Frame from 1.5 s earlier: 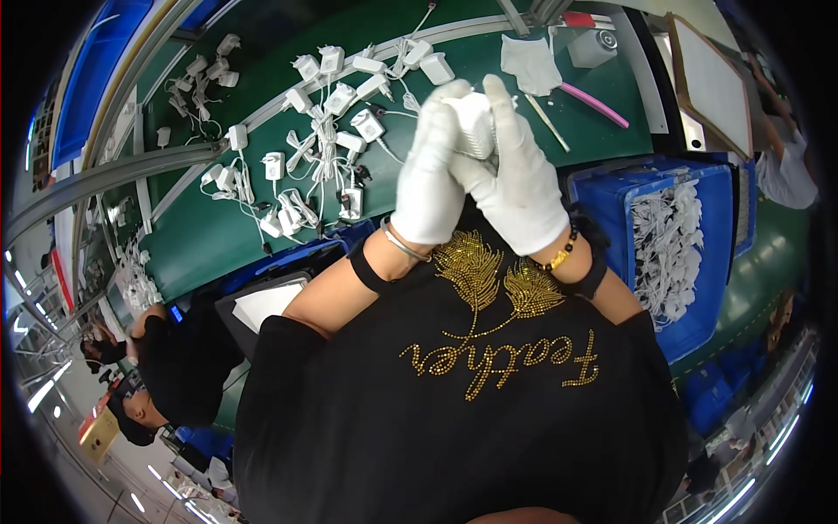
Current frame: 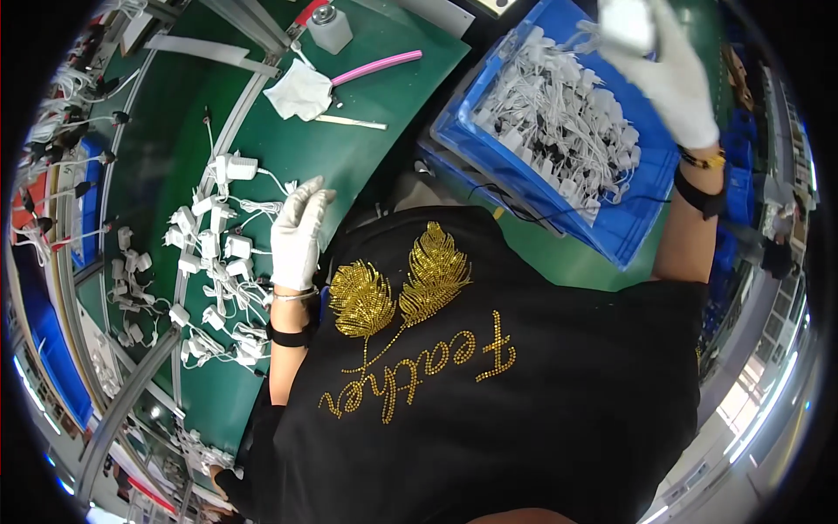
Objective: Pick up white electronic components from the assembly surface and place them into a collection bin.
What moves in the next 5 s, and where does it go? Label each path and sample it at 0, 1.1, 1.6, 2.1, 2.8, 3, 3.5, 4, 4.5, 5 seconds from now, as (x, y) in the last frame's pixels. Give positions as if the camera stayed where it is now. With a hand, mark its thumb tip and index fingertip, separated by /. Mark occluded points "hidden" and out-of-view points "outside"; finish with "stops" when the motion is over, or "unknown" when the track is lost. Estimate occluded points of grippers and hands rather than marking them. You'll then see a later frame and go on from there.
white power adapter: (240, 166) (230, 158) (298, 137) (290, 174) (247, 171) (242, 182) (256, 212) (274, 215) (274, 241) (279, 234)
white power adapter: hidden hidden hidden hidden (182, 244) (166, 289) (248, 233) (265, 246) (263, 257) (273, 254)
white power adapter: (220, 170) hidden (225, 209) (220, 195) hidden hidden hidden hidden hidden hidden
left hand: (323, 199)/(320, 181) (234, 153)/(222, 154) (242, 210)/(220, 199) (216, 186)/(199, 193) (198, 230)/(187, 225) (169, 294)/(159, 275) (280, 253)/(227, 203) (301, 259)/(244, 224) (313, 248)/(233, 214) (314, 240)/(241, 224)
right hand: (620, 37)/outside (257, 173)/(245, 143) (300, 148)/(300, 125) (296, 181)/(290, 145) (248, 181)/(244, 159) (254, 188)/(242, 152) (286, 234)/(259, 154) (305, 234)/(273, 166) (314, 249)/(254, 178) (302, 106)/(299, 78)

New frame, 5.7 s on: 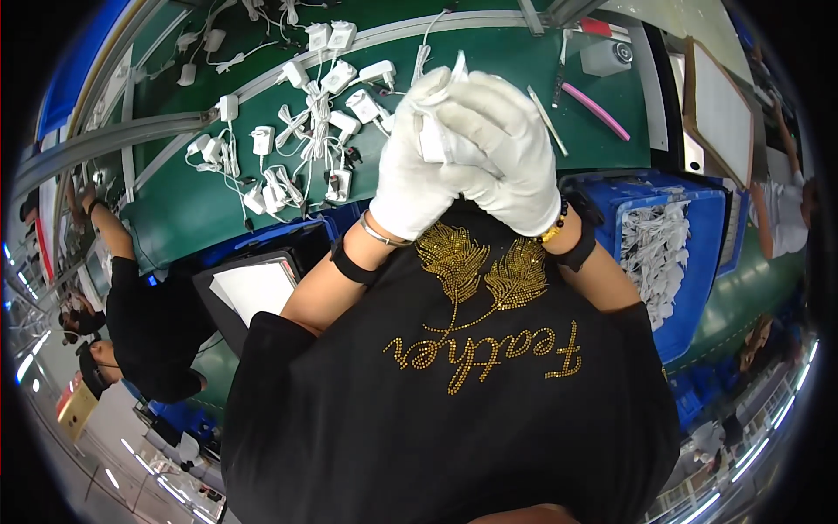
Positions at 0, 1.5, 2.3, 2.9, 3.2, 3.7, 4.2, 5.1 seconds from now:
white wiping cloth: (460, 68) (472, 95) (500, 91) (479, 82) (512, 79) (514, 83) (498, 83) (488, 88)
white power adapter: (437, 139) hidden (437, 134) (448, 150) (446, 141) (448, 140) (455, 148) (452, 139)
left hand: (488, 160)/(435, 75) (504, 166)/(448, 75) (495, 171)/(434, 84) (503, 166)/(434, 88) (508, 165)/(439, 87) (506, 167)/(448, 97) (508, 175)/(455, 109) (508, 167)/(454, 105)
right hand: (450, 137)/(453, 108) (503, 163)/(500, 117) (526, 141)/(532, 96) (514, 105)/(492, 93) (538, 103)/(509, 86) (545, 104)/(513, 89) (526, 103)/(503, 93) (524, 124)/(505, 107)

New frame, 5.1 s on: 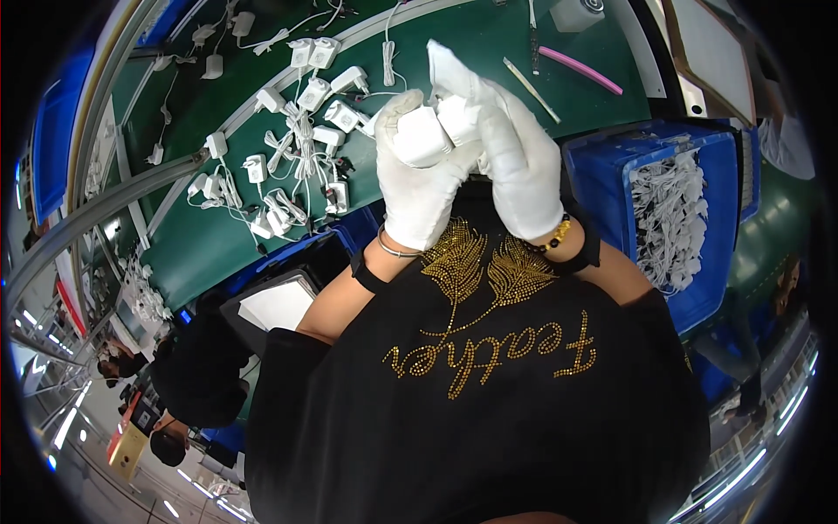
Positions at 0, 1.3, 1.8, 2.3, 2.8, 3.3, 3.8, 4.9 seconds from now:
white wiping cloth: (452, 72) (537, 41) stops
white power adapter: (460, 119) (458, 57) (552, 70) (594, 24) outside (773, 301) (771, 388) hidden
white power adapter: (420, 136) hidden (519, 82) (597, 60) (497, 1) (755, 279) (769, 363) hidden
bunch of white power adapters: hidden outside outside outside (347, 104) (464, 129) hidden hidden
white power adapter: hidden hidden hidden hidden hidden hidden (455, 59) (339, 123)
left hand: (485, 153)/(417, 100) (416, 30)/(419, 24) outside outside (351, 161)/(340, 147) (458, 151)/(476, 131) (462, 77)/(461, 61) (341, 124)/(336, 96)
right hand: (487, 105)/(467, 90) (437, 74)/(460, 27) (575, 74)/(515, 55) (604, 53)/(525, 21) unknown

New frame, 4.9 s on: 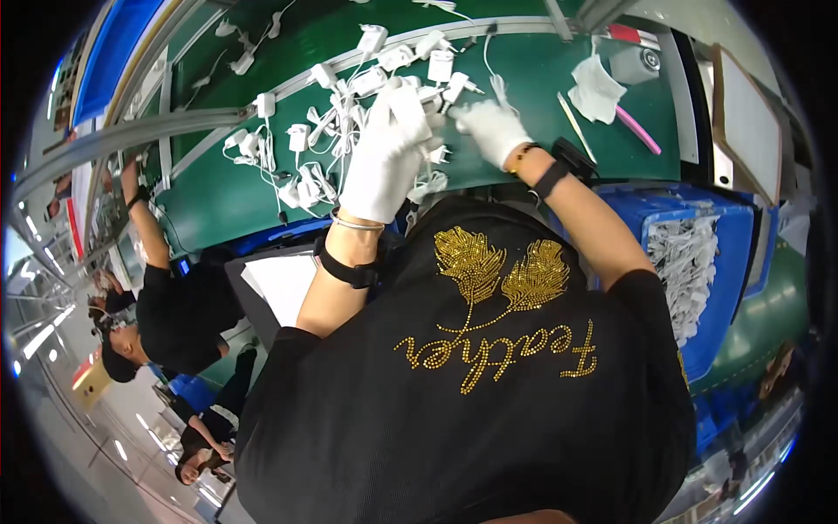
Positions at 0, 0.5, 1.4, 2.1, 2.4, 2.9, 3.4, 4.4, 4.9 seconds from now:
white power adapter: (409, 107) (463, 125) hidden (607, 133) (638, 173) (732, 340) hidden hidden hidden
white power adapter: (461, 115) (519, 122) (535, 114) (642, 130) (667, 160) (743, 373) hidden hidden hidden
white power adapter: hidden hidden hidden outside outside (547, 83) (547, 83) (535, 45) (552, 77)
white power adapter: hidden hidden hidden hidden hidden hidden hidden (448, 34) (492, 68)
left hand: (413, 108)/(410, 83) (490, 166)/(454, 83) (529, 114)/(527, 83) outside outside (452, 60)/(452, 49) (458, 79)/(467, 72) (455, 37)/(455, 25) (512, 106)/(498, 41)
right hand: (476, 134)/(457, 116) (500, 149)/(535, 86) (507, 123)/(549, 75) (679, 151)/(617, 89) (697, 176)/(639, 118) (743, 384)/(752, 335) (695, 305)/(700, 316) (516, 65)/(513, 58) (535, 111)/(575, 41)

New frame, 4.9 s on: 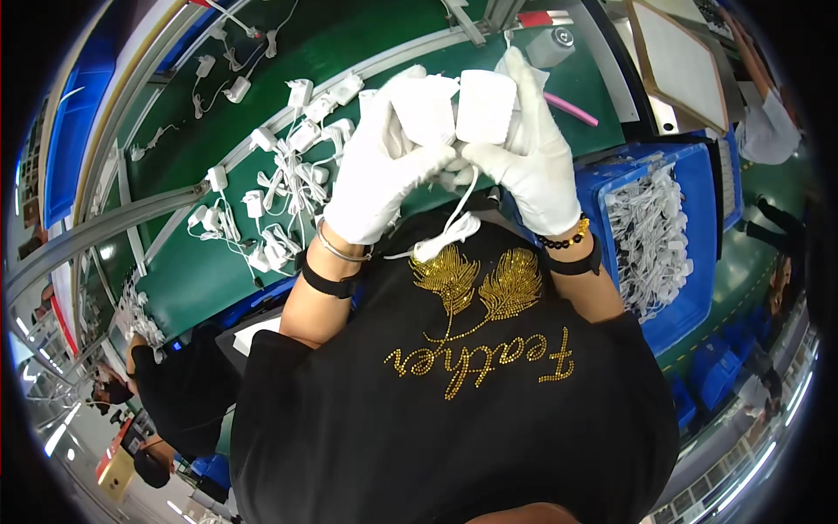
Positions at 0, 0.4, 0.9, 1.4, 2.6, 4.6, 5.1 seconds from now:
white power adapter: (484, 107) (496, 142) (493, 161) (489, 143) (591, 89) hidden hidden
white power adapter: (426, 109) (444, 144) (432, 143) (424, 143) (552, 121) hidden hidden
white power adapter: hidden hidden hidden hidden outside (412, 20) (412, 20)
left hand: (452, 144)/(427, 77) (470, 182)/(431, 112) (466, 167)/(438, 122) (391, 105)/(421, 113) (344, 14)/(334, 15) (365, 91)/(353, 81) (402, 76)/(390, 69)
right hand: (476, 141)/(502, 57) (473, 182)/(486, 98) (467, 190)/(483, 117) (471, 164)/(491, 109) (606, 107)/(539, 78) (530, 139)/(538, 115) (435, 138)/(439, 124)

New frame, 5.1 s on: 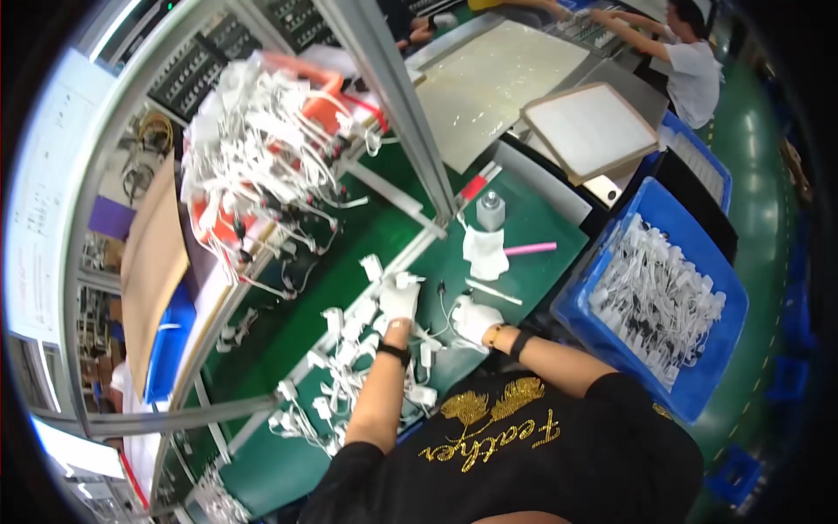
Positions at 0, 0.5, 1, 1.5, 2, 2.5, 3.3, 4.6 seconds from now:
white wiping cloth: (484, 253) (484, 253) (484, 253) (484, 253) (484, 253) (479, 241) (423, 336) (459, 299)
white power adapter: (461, 312) (425, 303) (458, 309) (466, 313) (453, 326) (426, 326) (414, 329) (436, 335)
white power adapter: (405, 280) (372, 304) (417, 325) (431, 337) (425, 342) (410, 345) (405, 350) (421, 357)
left hand: (412, 280)/(402, 276) (392, 314)/(366, 286) (446, 337)/(402, 289) (457, 350)/(424, 309) (462, 349)/(421, 307) (443, 339)/(393, 316) (431, 331)/(388, 318) (465, 350)/(406, 327)
right hand: (454, 320)/(454, 308) (415, 323)/(417, 265) (457, 331)/(451, 270) (466, 337)/(462, 283) (455, 350)/(452, 288) (477, 254)/(485, 247) (434, 327)/(432, 310) (460, 290)/(445, 283)

